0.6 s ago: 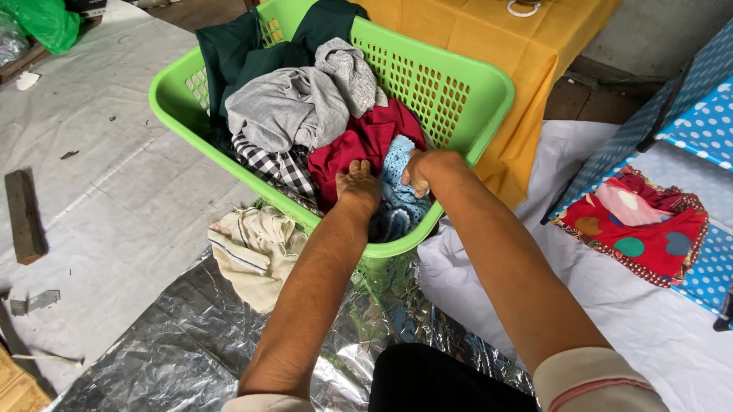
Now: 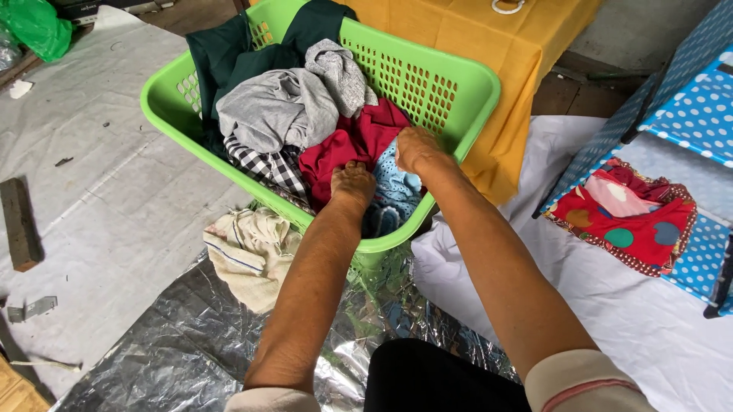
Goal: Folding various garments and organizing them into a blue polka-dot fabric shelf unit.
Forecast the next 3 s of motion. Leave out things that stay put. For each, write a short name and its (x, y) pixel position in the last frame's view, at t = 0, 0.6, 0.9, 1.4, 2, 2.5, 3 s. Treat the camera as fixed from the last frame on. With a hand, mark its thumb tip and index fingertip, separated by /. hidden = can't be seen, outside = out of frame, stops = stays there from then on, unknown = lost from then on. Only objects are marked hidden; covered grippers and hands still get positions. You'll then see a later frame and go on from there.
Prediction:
light blue knitted garment: (395, 183) (399, 182) (405, 161) (474, 141) (534, 206) (523, 270) (555, 337)
left hand: (359, 182)/(366, 177) (368, 185)/(371, 181) (387, 157)/(382, 156) (456, 120)/(455, 120) (659, 266)/(669, 262) (607, 338)/(610, 335) (561, 363)/(561, 357)
right hand: (398, 169)/(400, 161) (407, 147)/(404, 137) (441, 112)/(437, 113) (622, 102)/(615, 95) outside (708, 350)/(711, 338) (673, 392)/(707, 393)

